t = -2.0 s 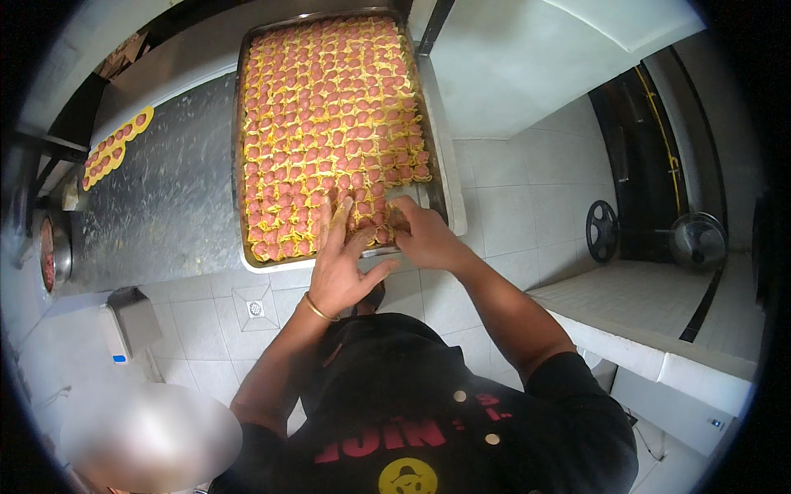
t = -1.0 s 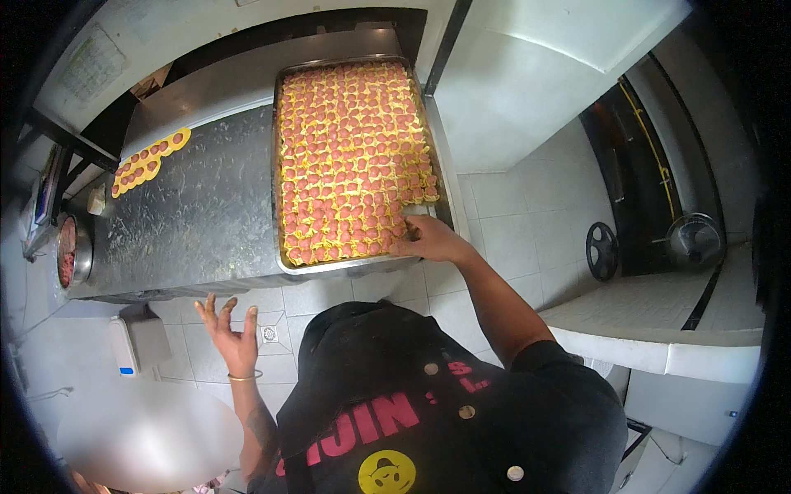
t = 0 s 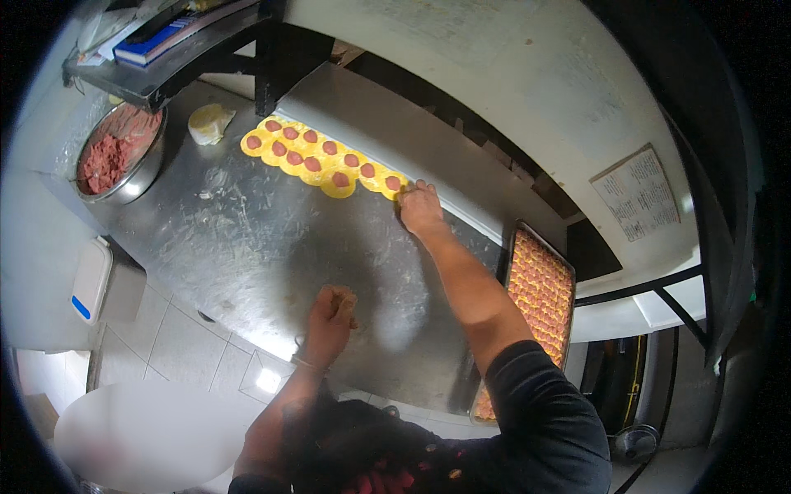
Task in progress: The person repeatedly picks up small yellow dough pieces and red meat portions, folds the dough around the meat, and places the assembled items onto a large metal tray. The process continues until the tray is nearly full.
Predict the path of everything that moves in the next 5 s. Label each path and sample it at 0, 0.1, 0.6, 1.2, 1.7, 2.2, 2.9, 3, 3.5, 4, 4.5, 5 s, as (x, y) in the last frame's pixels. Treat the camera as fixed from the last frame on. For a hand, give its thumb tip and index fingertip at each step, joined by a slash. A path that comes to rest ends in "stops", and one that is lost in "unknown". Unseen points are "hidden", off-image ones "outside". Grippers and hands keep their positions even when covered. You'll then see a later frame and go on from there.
yellow dough wrapper with meat: (393, 184) (395, 191) (376, 337) (476, 478) outside outside outside outside (536, 490) (562, 441) (544, 398) (542, 396)
left hand: (352, 298)/(350, 300) (357, 298)/(355, 289) (356, 311)/(367, 300) (431, 447)/(444, 430) (445, 491)/(450, 485) outside outside/(436, 493) outside/(437, 490) (488, 469)/(498, 459) (543, 410)/(537, 407) (499, 412)/(489, 400) (439, 432)/(430, 414)
right hand: (404, 203)/(405, 201) (400, 210)/(401, 206) (376, 350)/(375, 338) (465, 447)/(452, 434) (471, 484)/(467, 474) outside outside/(434, 491) outside/(438, 489) (496, 469)/(505, 462) (531, 434)/(537, 417) (522, 390)/(524, 387) (522, 391)/(523, 389)

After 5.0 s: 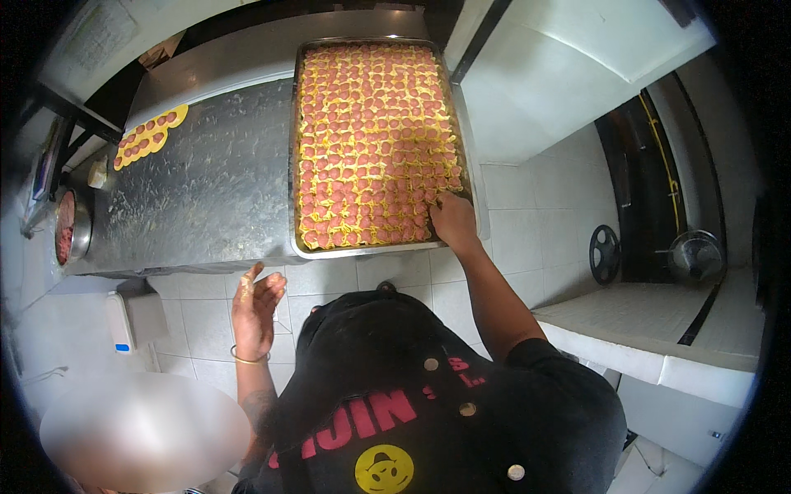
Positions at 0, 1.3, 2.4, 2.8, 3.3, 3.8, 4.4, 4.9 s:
yellow dough wrapper with meat: (157, 140) (166, 205) (234, 264) (189, 291) (200, 299) (256, 305) (392, 258) (443, 201)
left hand: (242, 277)/(262, 265) (173, 207)/(178, 196) (220, 271)/(221, 261) (180, 294)/(180, 284) (194, 298)/(201, 279) (257, 307)/(262, 299) (341, 232)/(377, 231) (384, 189)/(390, 179)
right hand: (433, 206)/(440, 204) (177, 212)/(179, 208) (243, 256)/(238, 248) (199, 302)/(197, 267) (180, 302)/(188, 267) (237, 303)/(256, 274) (370, 260)/(382, 233) (442, 205)/(449, 202)

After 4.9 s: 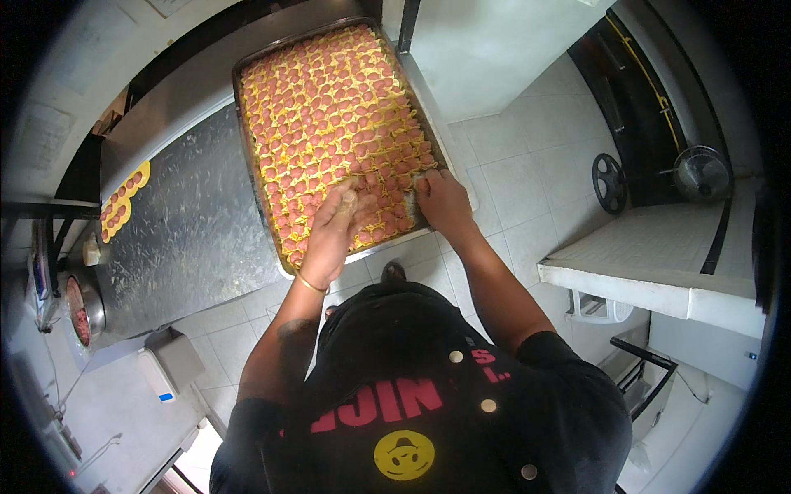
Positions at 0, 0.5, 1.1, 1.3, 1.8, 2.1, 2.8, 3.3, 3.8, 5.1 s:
yellow dough wrapper with meat: (138, 175) (138, 175) (138, 175) (140, 176) (143, 262) (141, 267) (169, 305) (139, 341) (124, 333) (343, 278)
left hand: (349, 193)/(356, 178) (268, 254)/(274, 237) (163, 270)/(167, 263) (164, 255)/(168, 246) (161, 257)/(160, 244) (140, 268)/(140, 253) (168, 305)/(167, 294) (147, 334)/(144, 325) (134, 326)/(129, 322) (287, 255)/(329, 242)
right hand: (421, 185)/(429, 179) (424, 179)/(430, 176) (210, 176)/(205, 171) (163, 171)/(165, 166) (170, 254)/(168, 248) (171, 258)/(170, 249) (190, 292)/(181, 281) (161, 320)/(159, 312) (157, 329)/(143, 320) (318, 276)/(326, 263)

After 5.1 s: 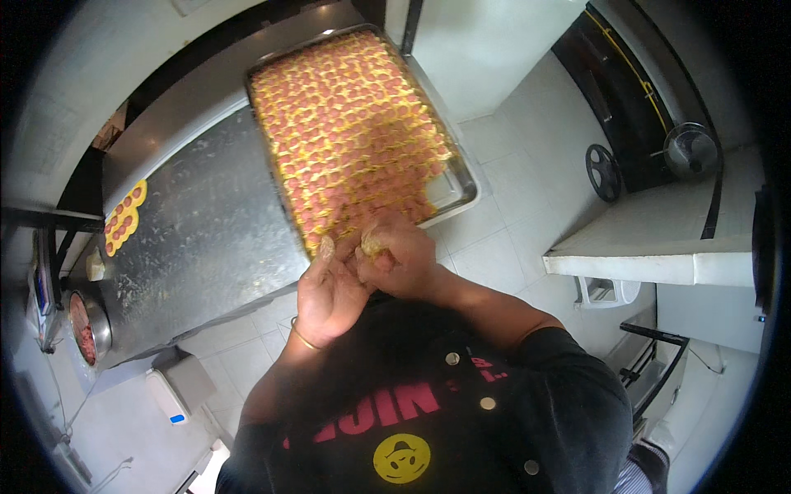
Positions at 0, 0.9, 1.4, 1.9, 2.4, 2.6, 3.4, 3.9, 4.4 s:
yellow dough wrapper with meat: (381, 257) (448, 168) (448, 163) hidden hidden hidden hidden hidden hidden
yellow dough wrapper with meat: (137, 193) (137, 193) (137, 193) (137, 193) (143, 196) (153, 241) (206, 304) (252, 395) (212, 436)
left hand: (322, 238)/(363, 224) (419, 174)/(413, 161) (295, 229)/(286, 220) (188, 284)/(192, 281) (176, 271)/(184, 265) (182, 265)/(180, 257) (202, 299)/(203, 288) (243, 369)/(241, 360) (219, 407)/(216, 402)
right hand: (354, 258)/(363, 243) (450, 176)/(451, 158) (457, 161)/(460, 143) (225, 211)/(217, 202) (159, 194)/(160, 187) (175, 236)/(174, 227) (225, 279)/(219, 268) (265, 353)/(258, 346) (239, 400)/(236, 394)

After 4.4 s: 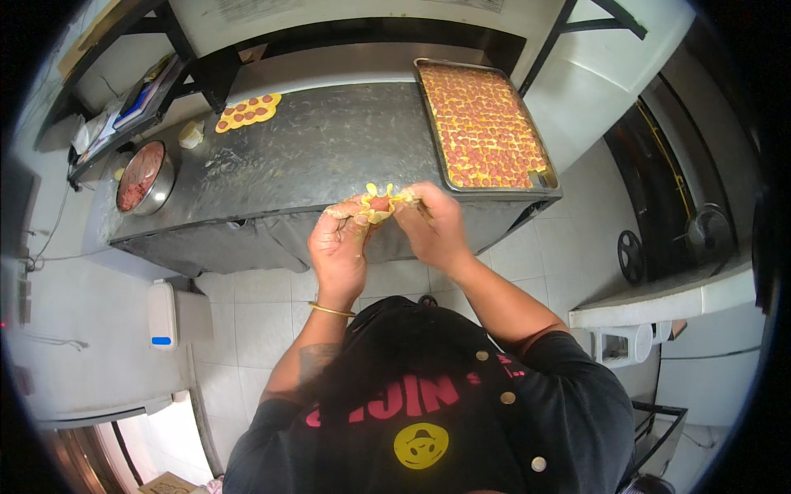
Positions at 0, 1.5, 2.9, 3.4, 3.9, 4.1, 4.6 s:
yellow dough wrapper with meat: (379, 203) (527, 179) (531, 176) hidden hidden hidden hidden
yellow dough wrapper with meat: (262, 112) (262, 112) (262, 112) (262, 112) (269, 117) (267, 149) (301, 129)
left hand: (365, 215)/(366, 208) (481, 164)/(496, 178) (449, 177)/(445, 176) (293, 174)/(302, 172) (283, 169)/(285, 164) (286, 162)/(285, 155) (290, 134)/(293, 126)
right hand: (395, 212)/(401, 202) (500, 195)/(506, 175) (525, 184)/(527, 184) (384, 133)/(381, 130) (278, 128)/(278, 123) (282, 152)/(278, 146) (318, 148)/(314, 145)

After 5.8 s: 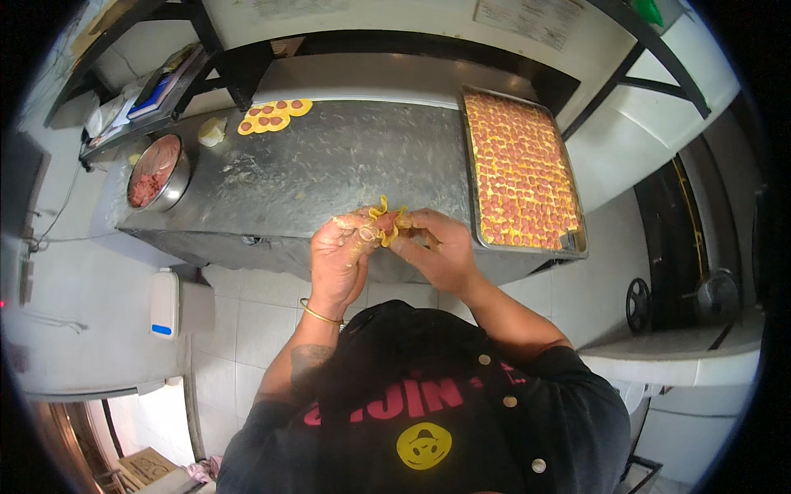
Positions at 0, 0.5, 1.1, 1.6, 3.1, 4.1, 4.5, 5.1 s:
yellow dough wrapper with meat: (386, 222) (388, 201) (461, 233) (580, 235) (566, 234) (574, 237) hidden hidden
left hand: (368, 227)/(370, 226) (374, 204)/(378, 202) (439, 242)/(447, 238) (527, 227)/(539, 229) (502, 233)/(496, 226) (483, 234)/(476, 224) (396, 210)/(398, 208) (296, 201)/(301, 201)
right hand: (398, 229)/(398, 224) (393, 229)/(420, 199) (430, 237)/(452, 217) (533, 245)/(542, 226) (556, 243)/(556, 234) (561, 240)/(561, 230) (545, 182)/(544, 176) (316, 120)/(315, 117)

